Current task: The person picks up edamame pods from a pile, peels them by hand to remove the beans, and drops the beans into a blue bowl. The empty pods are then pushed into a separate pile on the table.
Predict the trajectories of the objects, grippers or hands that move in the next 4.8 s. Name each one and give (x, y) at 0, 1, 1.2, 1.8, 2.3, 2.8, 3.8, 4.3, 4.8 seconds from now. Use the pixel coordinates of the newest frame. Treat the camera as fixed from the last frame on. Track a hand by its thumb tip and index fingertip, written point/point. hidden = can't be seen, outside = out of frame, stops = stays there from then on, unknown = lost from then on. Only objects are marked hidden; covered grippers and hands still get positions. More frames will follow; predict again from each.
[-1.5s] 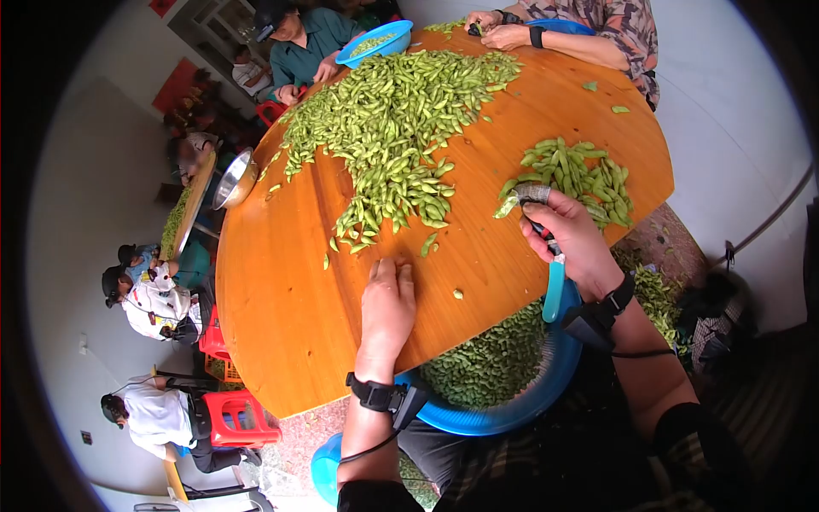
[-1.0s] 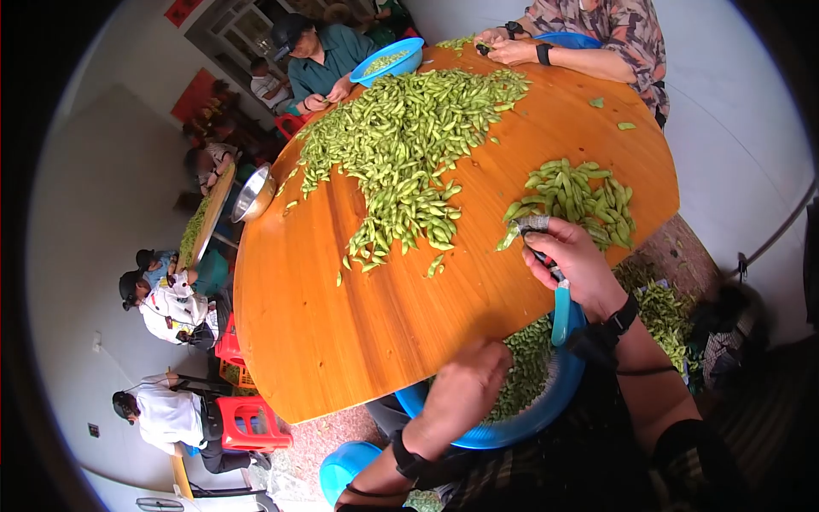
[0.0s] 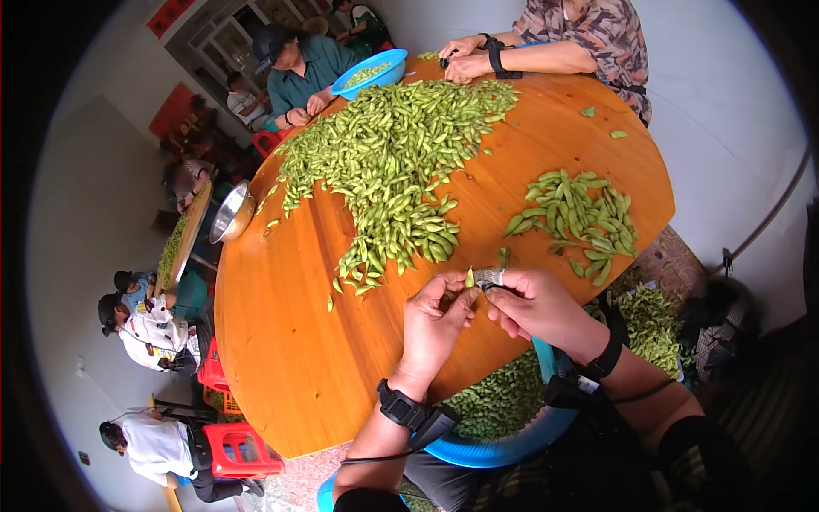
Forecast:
small peeling blade with teal handle: (541, 348) (540, 346) (536, 355) (527, 365) (592, 306) (595, 313) (574, 362) (578, 367) (581, 371)
green edamame pod: hidden hidden hidden hidden (450, 296) (461, 286) (511, 300) (500, 309) (501, 316)
left hand: (473, 292)/(472, 279) (459, 283)/(470, 275) (472, 288)/(477, 280) (454, 298)/(469, 283) (490, 390)/(506, 380) (458, 298)/(448, 296) (501, 315)/(500, 291) (496, 321)/(491, 313) (497, 327)/(496, 305)
right hand: (494, 297)/(487, 304) (494, 291)/(485, 296) (488, 293)/(480, 292) (485, 303)/(474, 296) (564, 243)/(555, 246) (562, 249)/(551, 249) (524, 311)/(520, 321) (522, 319)/(513, 324) (519, 326)/(516, 334)

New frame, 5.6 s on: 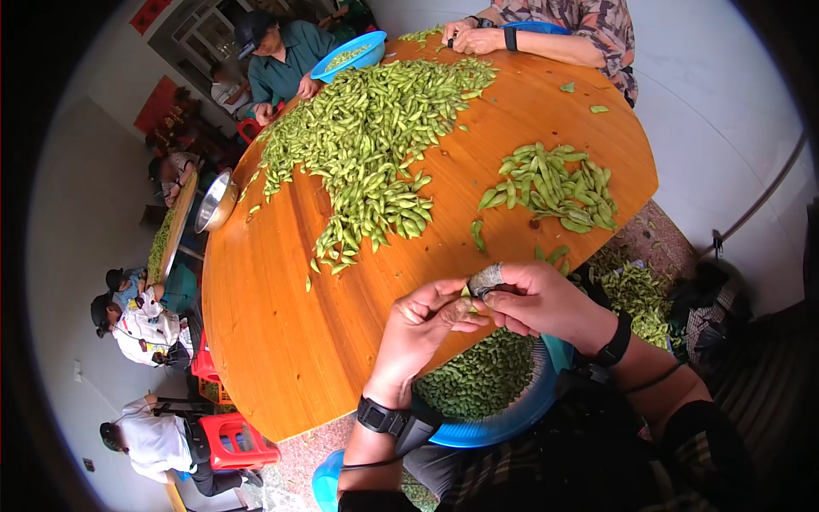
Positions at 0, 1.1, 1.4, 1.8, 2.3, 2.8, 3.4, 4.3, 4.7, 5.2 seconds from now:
small peeling blade with teal handle: (554, 346) (553, 356) (555, 355) (571, 327) (592, 270) (540, 314) (516, 321) (518, 317) (514, 320) (510, 320)
green edamame pod: (468, 300) (469, 307) (463, 313) (497, 260) hidden hidden hidden hidden hidden hidden
left hand: (466, 301)/(475, 287) (467, 317)/(467, 305) (453, 310)/(460, 297) (452, 358)/(464, 346) (409, 234)/(410, 219) (426, 257)/(428, 250) (439, 268)/(440, 244) (440, 273)/(437, 257) (440, 276)/(435, 267) (431, 261)/(439, 257)
right hand: (488, 299)/(479, 304) (491, 312)/(480, 317) (488, 313)/(477, 318) (521, 266)/(505, 259) (554, 204)/(558, 214) (494, 255)/(475, 246) (456, 267)/(455, 279) (457, 271)/(453, 280) (453, 270)/(449, 274) (456, 267)/(449, 272)

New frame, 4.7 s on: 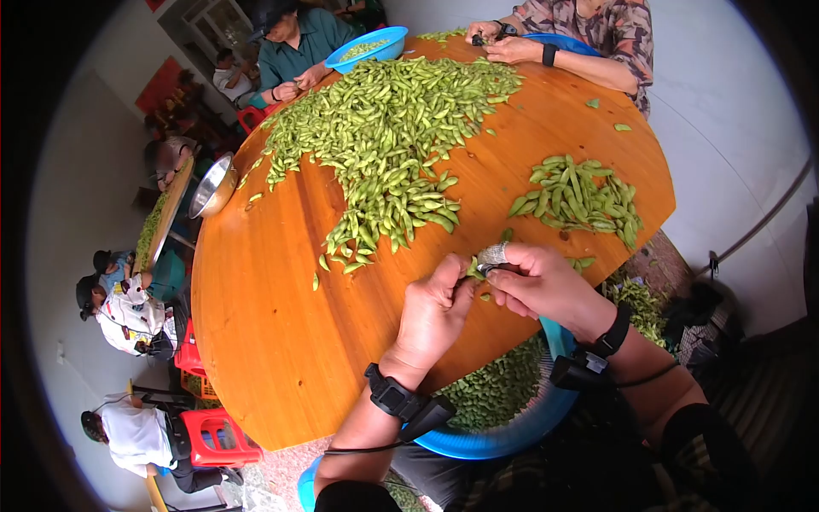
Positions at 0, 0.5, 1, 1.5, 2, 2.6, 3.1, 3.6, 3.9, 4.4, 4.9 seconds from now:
small peeling blade with teal handle: (552, 332) (548, 331) (550, 359) (550, 370) (580, 332) (568, 370) (558, 376) (554, 365) (542, 397) (538, 386) (537, 384)
green edamame pod: (475, 268) (478, 267) (472, 285) (471, 298) hidden hidden hidden hidden hidden hidden hidden
green edamame pod: hidden hidden hidden hidden (445, 304) (480, 310) (481, 310) (479, 296) hidden hidden hidden
green edamame pod: hidden hidden hidden hidden hidden hidden hidden hidden (453, 307) (464, 313) (470, 305)
left hand: (472, 283)/(468, 273) (466, 266)/(473, 263) (465, 286)/(473, 268) (465, 307)/(473, 283) (452, 311)/(450, 286) (481, 325)/(477, 299) (478, 325)/(482, 306) (431, 306)/(443, 303) (464, 313)/(464, 309) (453, 316)/(458, 317) (464, 316)/(459, 320)
right hand: (490, 278)/(485, 281) (494, 275)/(487, 279) (490, 292)/(481, 285) (491, 305)/(473, 296) (540, 261)/(526, 256) (506, 324)/(501, 337) (501, 324)/(489, 327) (501, 305)/(488, 302) (481, 328)/(468, 314) (491, 320)/(479, 326) (495, 313)/(477, 314)

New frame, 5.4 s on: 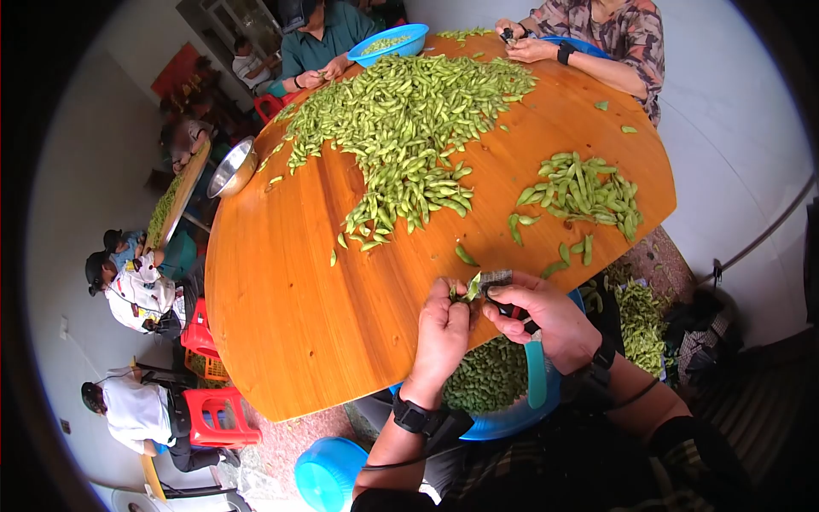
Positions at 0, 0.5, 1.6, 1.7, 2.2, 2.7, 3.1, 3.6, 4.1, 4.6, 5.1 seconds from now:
small peeling blade with teal handle: (535, 358) (548, 345) (563, 339) (561, 340) (554, 350) (562, 337) (549, 358) (557, 363) hidden hidden hidden
green edamame pod: (465, 255) (465, 255) (488, 266) (487, 268) (487, 279) (488, 285) (482, 279) (490, 293) hidden hidden hidden
green edamame pod: hidden hidden hidden hidden hidden hidden hidden hidden hidden (526, 222) (514, 251)
left hand: (464, 303)/(467, 294) (484, 305)/(473, 260) (494, 286)/(492, 261) (494, 288)/(491, 263) (492, 290)/(496, 276) (480, 282)/(493, 266) (483, 283)/(492, 264) (479, 301)/(497, 282) (503, 318)/(504, 308) (522, 226)/(518, 219) (508, 255)/(510, 252)
right hand: (497, 289)/(483, 288) (479, 295)/(476, 290) (517, 284)/(511, 292) (514, 284)/(508, 294) (505, 290)/(498, 293) (512, 284)/(504, 290) (506, 296)/(495, 287) (513, 303)/(502, 296) (595, 213)/(595, 207) (593, 219)/(591, 218) (557, 253)/(568, 249)

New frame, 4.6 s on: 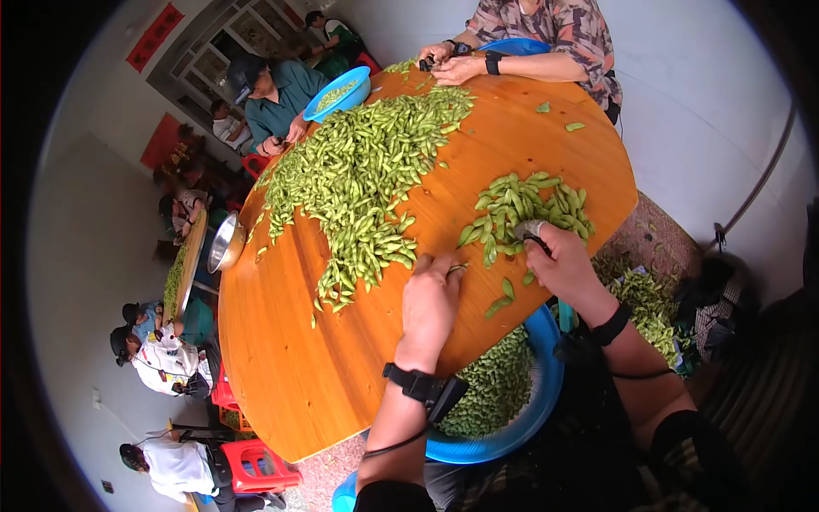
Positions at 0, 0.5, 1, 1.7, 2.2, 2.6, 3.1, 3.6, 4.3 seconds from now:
small peeling blade with teal handle: hidden hidden (497, 357) (524, 334) (541, 317) (494, 339) (479, 349) (477, 346) (482, 337)
green edamame pod: (458, 268) (445, 300) (438, 308) (439, 293) hidden hidden hidden hidden hidden
left hand: (456, 271)/(452, 265) (442, 304)/(445, 300) (426, 321)/(438, 308) (449, 380)/(453, 373) (398, 264)/(396, 256) (423, 299)/(421, 279) (426, 305)/(416, 277) (429, 303)/(421, 276) (399, 288)/(418, 271)
right hand: (529, 247)/(529, 245) (477, 300)/(491, 293) (448, 302)/(455, 300) (473, 295)/(462, 283) (488, 264)/(482, 264) (443, 296)/(440, 300) (432, 306)/(430, 315) (430, 299)/(427, 305) (431, 289)/(425, 294)

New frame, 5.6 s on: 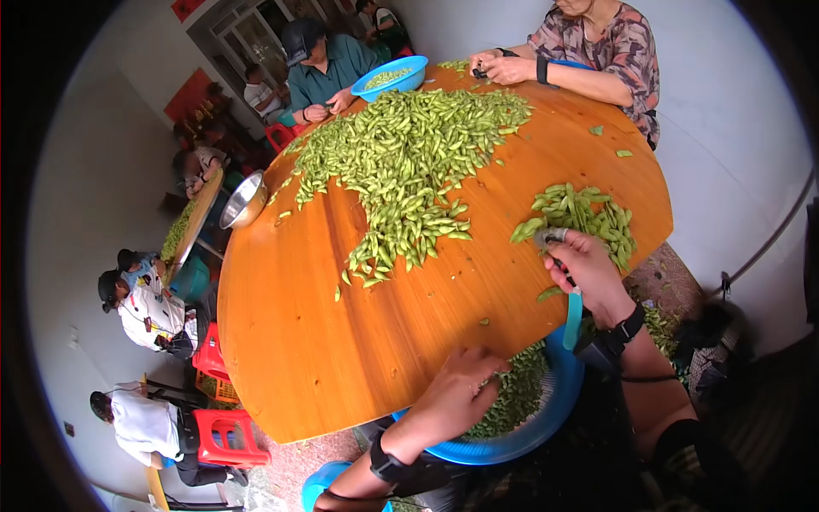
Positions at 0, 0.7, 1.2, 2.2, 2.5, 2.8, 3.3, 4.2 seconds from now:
small peeling blade with teal handle: (573, 307) (578, 313) (551, 340) (542, 334) (541, 335) (544, 335) (548, 333) (541, 339)
green edamame pod: hidden (482, 251) (494, 269) (489, 269) (488, 271) (488, 273) (488, 270) (488, 280)
left hand: (491, 382)/(505, 371) (477, 255)/(477, 249) (490, 279)/(495, 259) (492, 278)/(497, 266) (490, 278)/(495, 268) (491, 279)/(498, 269) (483, 267)/(497, 263) (484, 281)/(496, 266)
right hand: (551, 245)/(544, 247) (540, 259)/(530, 263) (510, 282)/(507, 293) (507, 281)/(499, 282) stops

